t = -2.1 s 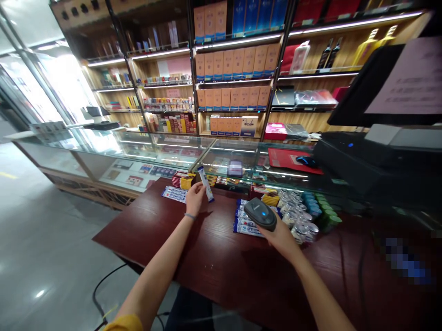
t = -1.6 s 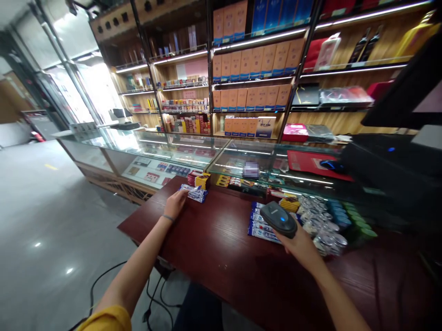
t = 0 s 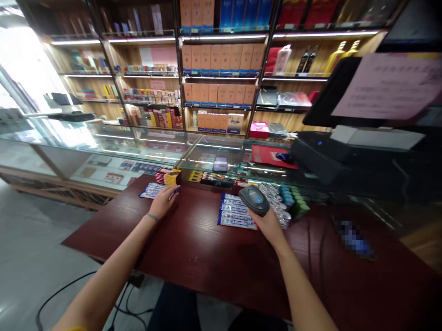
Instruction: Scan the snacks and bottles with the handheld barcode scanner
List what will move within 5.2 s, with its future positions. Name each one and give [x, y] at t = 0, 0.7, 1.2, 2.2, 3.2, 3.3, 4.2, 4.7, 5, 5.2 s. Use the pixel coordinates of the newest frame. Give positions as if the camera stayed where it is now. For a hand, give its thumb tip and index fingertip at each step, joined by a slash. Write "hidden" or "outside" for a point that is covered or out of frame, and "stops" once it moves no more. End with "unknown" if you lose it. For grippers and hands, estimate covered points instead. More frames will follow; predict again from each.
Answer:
dark gray handheld barcode scanner: [255, 201] [276, 198] [274, 198] [239, 210] [245, 208] [245, 208] [249, 205] [269, 199] [279, 199] [285, 198]
blue and white snack stick packet: [238, 198] [247, 200] [241, 188] [205, 196] [158, 196] [158, 196] [157, 199] stops
left hand: [178, 193]/[181, 188] [244, 202]/[249, 199] [233, 192]/[237, 189] [205, 193]/[207, 193] [154, 198]/[159, 197] [154, 199]/[159, 198] [155, 200]/[157, 199] [173, 194]/[174, 185] [219, 206]/[222, 199] [247, 223]/[247, 213]
right hand: [246, 208]/[248, 202] [263, 201]/[267, 207] [262, 203]/[269, 208] [237, 221]/[237, 205] [239, 216]/[241, 206] [239, 216]/[242, 206] [242, 213]/[245, 205] [257, 205]/[263, 211] [267, 203]/[271, 214] [272, 202]/[276, 216]

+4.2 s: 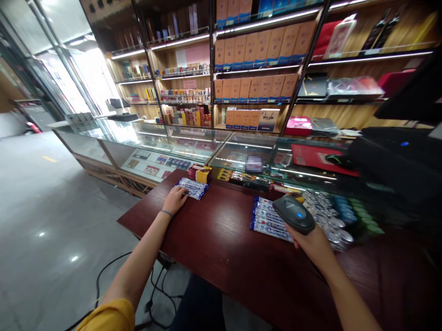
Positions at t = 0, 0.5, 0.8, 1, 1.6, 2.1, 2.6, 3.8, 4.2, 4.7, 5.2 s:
dark gray handheld barcode scanner: [295, 215] [324, 212] [342, 214] [352, 215] [345, 215] [285, 218] [286, 218] [289, 217] [290, 217] [308, 213] [333, 212]
blue and white snack stick packet: hidden hidden [283, 219] [283, 219] [280, 214] [247, 196] [247, 197] [192, 185] stops
left hand: [188, 195]/[190, 193] [206, 191]/[207, 182] [254, 209]/[258, 203] [288, 235]/[288, 223] [277, 214]/[279, 217] [250, 191]/[252, 192] [250, 191]/[250, 192] [188, 190]/[194, 187] [191, 189]/[197, 186] [253, 201]/[258, 195] [281, 213]/[283, 210]
right hand: [285, 223]/[288, 214] [307, 217]/[314, 225] [322, 217]/[328, 232] [330, 217]/[335, 234] [325, 218]/[330, 235] [282, 230]/[285, 212] [280, 229]/[282, 212] [280, 225]/[284, 220] [280, 224]/[283, 217] [295, 219]/[300, 214] [316, 215]/[318, 219]

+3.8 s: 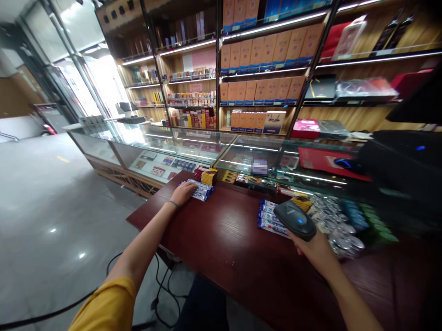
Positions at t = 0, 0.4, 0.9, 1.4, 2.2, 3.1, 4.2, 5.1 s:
dark gray handheld barcode scanner: [296, 221] [296, 220] [314, 216] [341, 217] [340, 218] [267, 209] [232, 206] [292, 212]
blue and white snack stick packet: hidden hidden [281, 208] [281, 208] [291, 201] [235, 191] [193, 194] [190, 198]
left hand: [193, 191]/[199, 188] [197, 190]/[203, 187] [258, 204]/[263, 197] [287, 217]/[289, 213] [285, 204]/[290, 202] [234, 188]/[235, 186] [190, 196]/[195, 195] [249, 206]/[255, 202]
right hand: [286, 229]/[290, 224] [286, 228]/[289, 220] [301, 223]/[307, 218] [323, 219]/[326, 223] [323, 219]/[326, 223] [266, 223]/[268, 206] [233, 217]/[234, 206] [288, 225]/[290, 204]

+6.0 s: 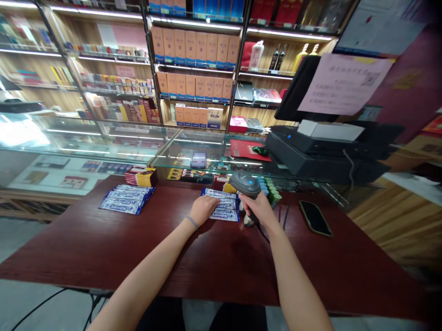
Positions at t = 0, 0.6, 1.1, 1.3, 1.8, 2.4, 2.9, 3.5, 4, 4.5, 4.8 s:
dark gray handheld barcode scanner: [246, 186] [221, 198] [220, 197] [215, 196] [186, 198] [180, 201] [202, 195] [245, 184] [250, 185] [217, 198] [218, 197]
blue and white snack stick packet: [222, 202] [190, 191] [187, 190] [174, 182] [114, 206] [113, 211] [110, 213] stops
blue and white snack stick packet: hidden hidden hidden hidden hidden hidden hidden [222, 208] [222, 205] [190, 191] [190, 191]
left hand: [218, 203]/[220, 203] [191, 187]/[191, 188] [188, 185]/[188, 185] [178, 182]/[175, 174] [118, 205]/[125, 199] [112, 213]/[122, 206] [150, 202]/[155, 194] [224, 221]/[225, 211] [220, 208]/[222, 207] [189, 186]/[191, 188] [190, 186]/[192, 187]
right hand: [237, 194]/[243, 201] [220, 209]/[220, 195] [217, 208]/[218, 192] [212, 206]/[213, 194] [186, 211]/[187, 197] [181, 213]/[181, 199] [200, 207]/[202, 194] [235, 193]/[241, 187] [239, 192]/[245, 191] [216, 210]/[218, 194] [216, 210]/[218, 194]

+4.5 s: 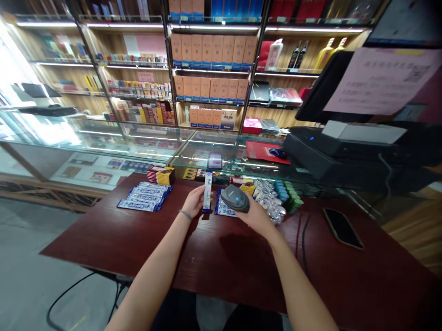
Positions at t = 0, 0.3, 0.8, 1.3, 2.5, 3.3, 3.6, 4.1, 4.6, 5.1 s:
dark gray handheld barcode scanner: [235, 200] [236, 199] [240, 197] [238, 199] hidden [273, 187] [254, 191] [233, 203] [228, 202] [215, 207]
blue and white snack stick packet: [208, 191] [208, 191] [184, 169] [157, 185] [153, 185] [153, 185] [153, 185] [153, 185] [153, 185] hidden
blue and white snack stick packet: hidden hidden hidden hidden [237, 194] [243, 191] [212, 192] [206, 192] [192, 182] [151, 190]
left hand: [207, 186]/[209, 188] [207, 186]/[209, 187] [183, 176]/[183, 169] [153, 187]/[159, 184] [221, 193]/[226, 187] [233, 193]/[238, 191] [212, 188]/[214, 188] [205, 191]/[208, 189] [194, 184]/[193, 180] [149, 194]/[155, 192]

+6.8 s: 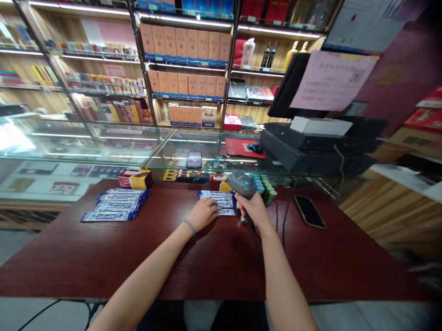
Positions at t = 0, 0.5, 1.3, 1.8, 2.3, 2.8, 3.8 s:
dark gray handheld barcode scanner: [242, 186] [226, 192] [216, 197] [200, 202] [185, 214] [190, 209] [242, 185]
blue and white snack stick packet: [220, 212] [190, 191] [183, 187] [127, 192] [107, 208] [106, 212] [110, 212]
left hand: [219, 215]/[220, 212] [189, 186]/[192, 189] [186, 183]/[186, 180] [133, 195]/[138, 187] [114, 207]/[123, 200] [117, 205]/[127, 197] [220, 209]/[222, 203]
right hand: [233, 194]/[238, 192] [221, 203]/[224, 189] [213, 207]/[214, 194] [198, 214]/[199, 203] [186, 226]/[186, 213] [190, 222]/[189, 207] [231, 191]/[238, 193]

